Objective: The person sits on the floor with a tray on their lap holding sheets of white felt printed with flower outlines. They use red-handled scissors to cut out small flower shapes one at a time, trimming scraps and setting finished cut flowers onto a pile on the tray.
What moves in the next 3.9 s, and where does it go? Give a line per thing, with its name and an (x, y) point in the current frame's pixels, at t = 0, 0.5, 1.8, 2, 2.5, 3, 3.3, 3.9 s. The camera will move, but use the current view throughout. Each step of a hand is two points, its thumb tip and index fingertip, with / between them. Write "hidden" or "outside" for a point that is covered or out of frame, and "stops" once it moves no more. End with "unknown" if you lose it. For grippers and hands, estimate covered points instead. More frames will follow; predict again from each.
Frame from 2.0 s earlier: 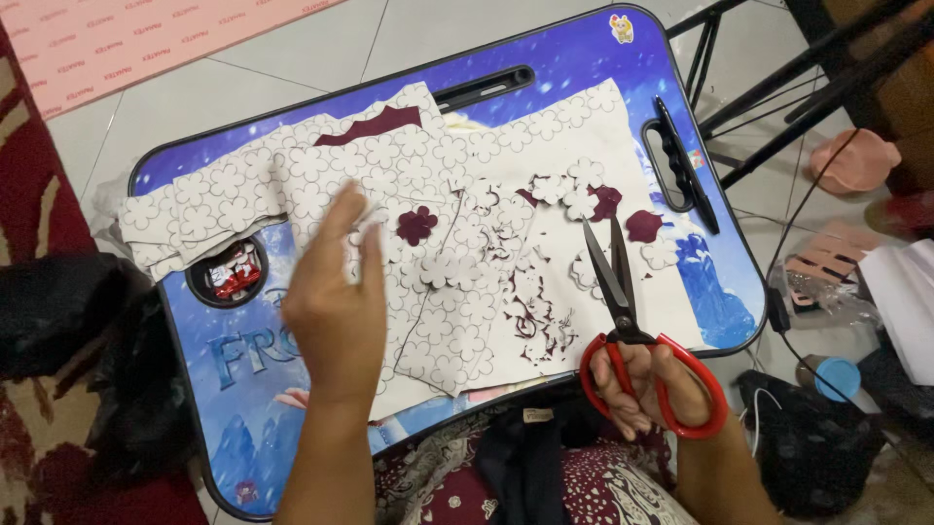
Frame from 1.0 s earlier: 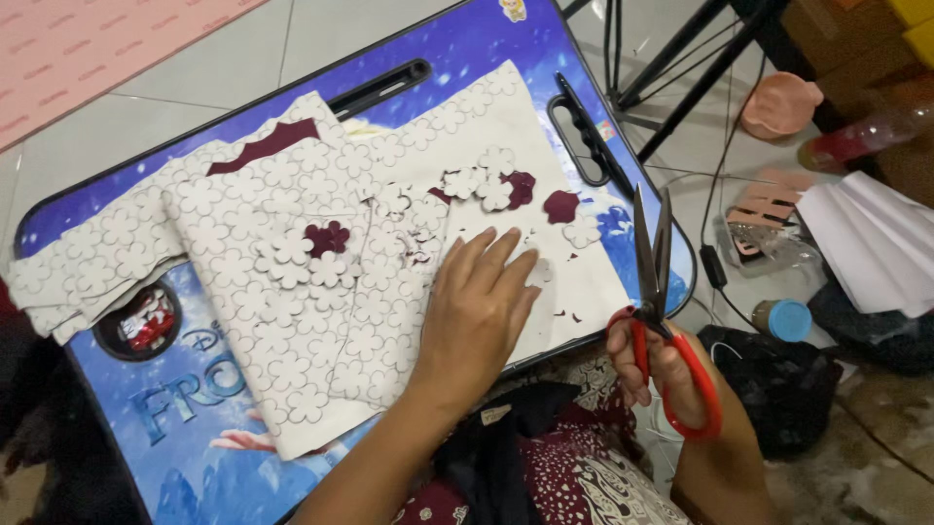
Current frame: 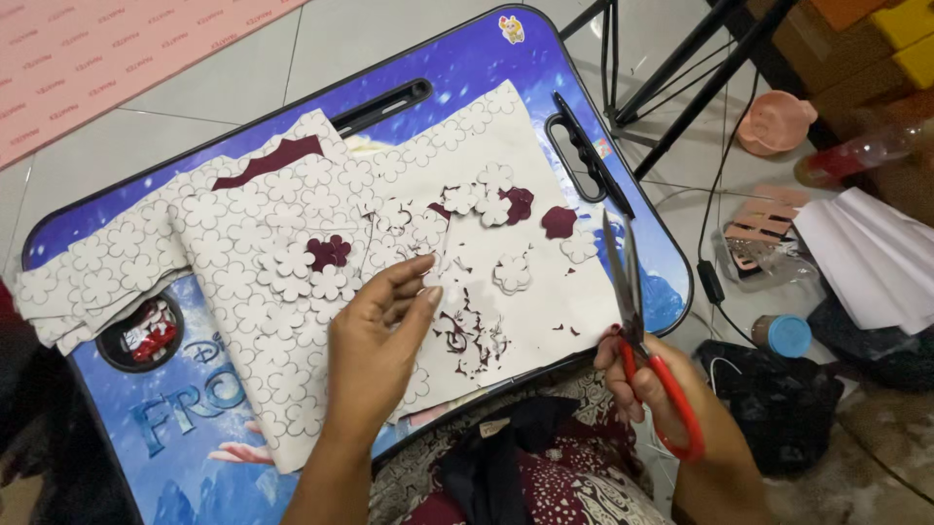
red-handled scissors: (633, 330) (657, 298) (659, 302) (658, 301) (612, 224) (606, 255) (544, 240) (488, 320)
small white felt flower piece: (578, 246) (578, 246) (578, 246) (578, 246) (577, 249) (533, 289) (470, 279) (424, 282)
left hand: (434, 294)/(426, 266) (462, 290)/(458, 273) (515, 290)/(500, 268) (521, 297)/(501, 260) (478, 269)/(482, 236) (524, 294)/(524, 267) (463, 270)/(474, 259) (443, 279)/(435, 245)
right hand: (641, 369)/(602, 361) (704, 311)/(625, 347) (693, 316)/(629, 352) (687, 318)/(622, 350) (573, 268)/(618, 239) (553, 298)/(575, 268) (519, 297)/(516, 272) (504, 402)/(470, 340)

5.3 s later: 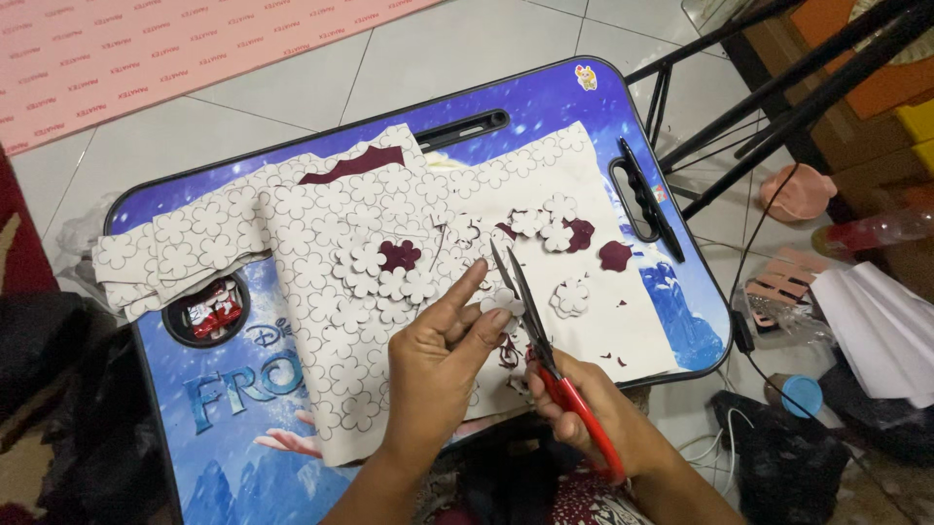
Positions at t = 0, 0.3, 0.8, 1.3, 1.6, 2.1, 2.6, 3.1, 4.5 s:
red-handled scissors: (541, 349) (543, 354) (544, 358) (561, 358) (571, 349) (554, 364) stops
small white felt flower piece: (502, 305) (497, 307) (491, 311) (476, 294) (477, 291) (508, 316) (514, 324) (517, 326) (538, 328)
left hand: (502, 319)/(483, 265) (497, 323)/(471, 261) (491, 326)/(468, 266) (473, 290)/(482, 268) (483, 298)/(482, 254) (507, 327)/(477, 257) (514, 336)/(477, 261) (517, 337)/(481, 265) (543, 338)/(533, 334)
right hand: (572, 420)/(533, 396) (577, 417)/(546, 405) (579, 426)/(564, 411) (604, 416)/(543, 395) (612, 402)/(541, 384) (582, 445)/(529, 384) (591, 448)/(534, 394) (588, 454)/(545, 406) (595, 445)/(533, 399)

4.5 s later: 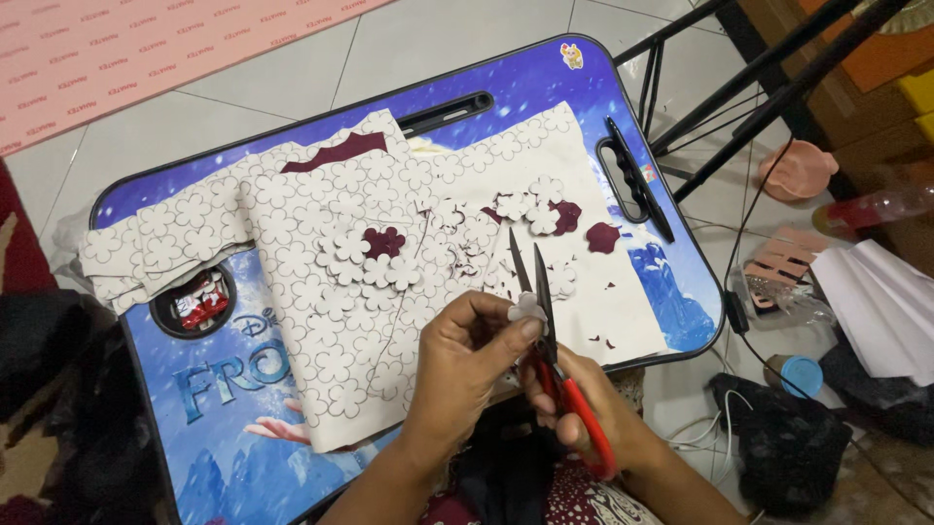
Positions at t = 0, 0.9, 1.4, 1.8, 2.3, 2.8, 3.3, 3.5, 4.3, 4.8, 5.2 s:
small white felt flower piece: (527, 312) (525, 316) (537, 336) (530, 335) (522, 326) (511, 321) (494, 308) (497, 311) (509, 322) (497, 312) (501, 312)
left hand: (531, 323)/(522, 319) (525, 324)/(520, 318) (535, 339)/(533, 318) (527, 339)/(526, 313) (519, 334)/(507, 300) (501, 325)/(488, 289) (489, 311)/(475, 277) (509, 320)/(488, 275) (519, 332)/(486, 268) (501, 324)/(468, 262) (503, 326)/(472, 266)
right hand: (580, 427)/(525, 384) (575, 435)/(544, 393) (598, 438)/(526, 376) (600, 435)/(537, 391) (604, 427)/(547, 398) (598, 428)/(560, 407) (584, 433)/(557, 409) (587, 428)/(545, 400) (594, 434)/(556, 406) (590, 442)/(559, 410) (587, 437)/(545, 399)

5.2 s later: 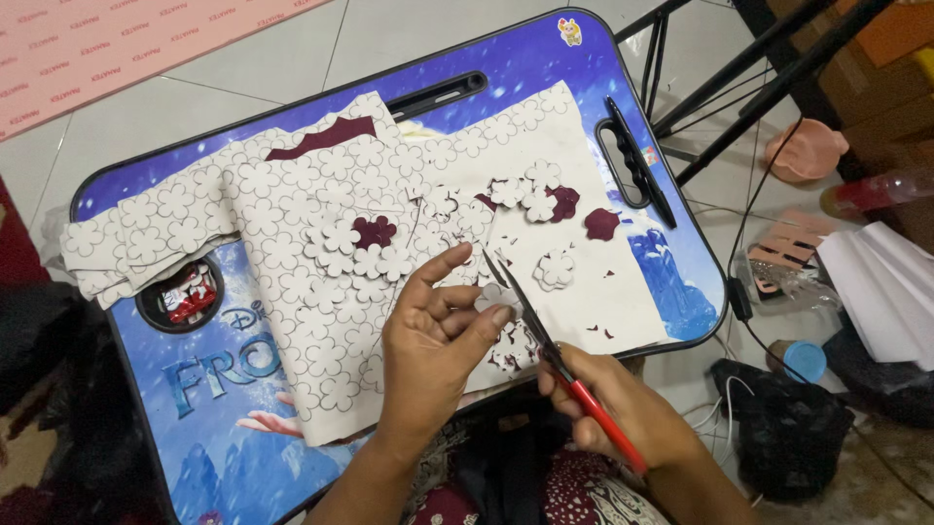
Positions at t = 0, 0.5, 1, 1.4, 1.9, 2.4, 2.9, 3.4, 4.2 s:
small white felt flower piece: (498, 302) (498, 303) (492, 303) (487, 298) (509, 308) (520, 309) (519, 311) (525, 319) (504, 305)
left hand: (500, 316)/(467, 254) (504, 319)/(469, 253) (496, 314)/(459, 249) (485, 309)/(447, 246) (514, 323)/(495, 288) (525, 321)/(515, 320) (520, 311)/(518, 299) (525, 320)/(522, 301) (502, 312)/(496, 287)
right hand: (585, 429)/(543, 389) (585, 430)/(548, 393) (586, 436)/(567, 400) (581, 438)/(574, 406) (584, 432)/(539, 385) (578, 427)/(535, 389) (585, 432)/(526, 379) (587, 432)/(539, 389) (581, 430)/(558, 395)

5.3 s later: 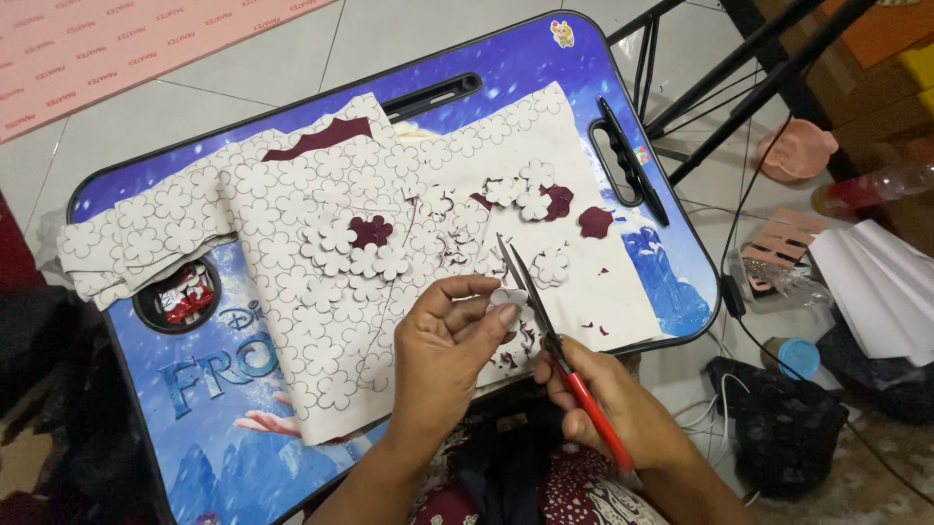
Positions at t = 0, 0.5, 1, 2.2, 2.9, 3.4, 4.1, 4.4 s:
red-handled scissors: (552, 343) (552, 343) (561, 336) (549, 353) (546, 358) (539, 357) (529, 348) (531, 346)
left hand: (504, 312)/(495, 287) (509, 312)/(501, 289) (498, 303)/(492, 283) (503, 321)/(497, 295) (492, 319)/(482, 290) (486, 313)/(470, 287) (508, 321)/(491, 325) (515, 320)/(502, 322)
right hand: (575, 422)/(537, 373) (571, 423)/(544, 381) (588, 401)/(551, 381) (579, 437)/(536, 378) (580, 440)/(566, 402) (570, 439)/(560, 399) (562, 429)/(521, 389) (549, 428)/(528, 388)

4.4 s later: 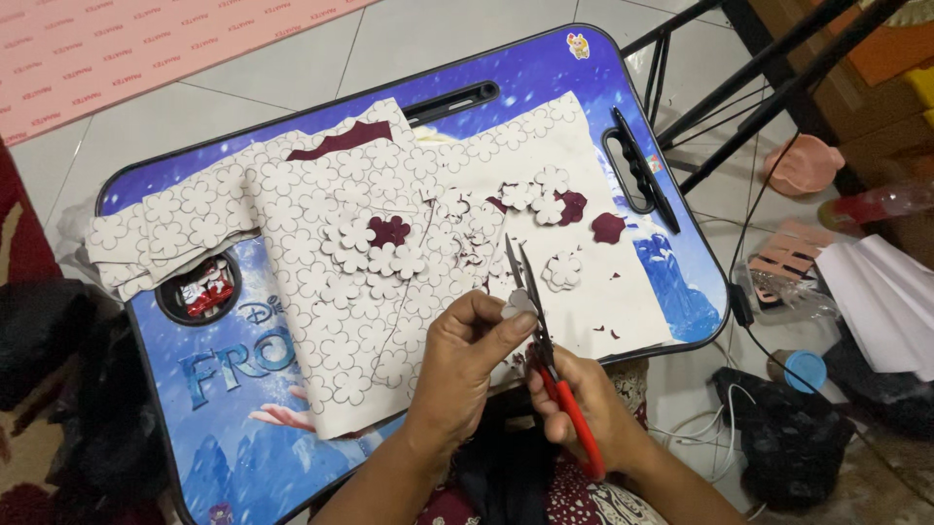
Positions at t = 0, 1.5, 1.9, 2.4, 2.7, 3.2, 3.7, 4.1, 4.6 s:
red-handled scissors: (541, 349) (550, 353) (549, 358) (551, 351) (566, 344) (549, 352) stops
small white felt flower piece: (520, 308) (517, 321) (505, 315) (501, 297) (487, 285) (511, 308) (516, 307) (512, 307) (504, 305)
left hand: (526, 323)/(513, 324) (514, 326)/(515, 303) (501, 319)/(492, 292) (498, 309)/(490, 274) (480, 302)/(469, 266) (504, 316)/(504, 286) (507, 319)/(503, 291) (506, 318)/(503, 289) (500, 316)/(493, 287)
right hand: (560, 429)/(537, 392) (589, 430)/(553, 404) (587, 434)/(561, 408) (575, 417)/(546, 396) (600, 409)/(538, 380) (574, 437)/(530, 380) (581, 432)/(530, 382) (575, 430)/(540, 393) (578, 435)/(553, 400)

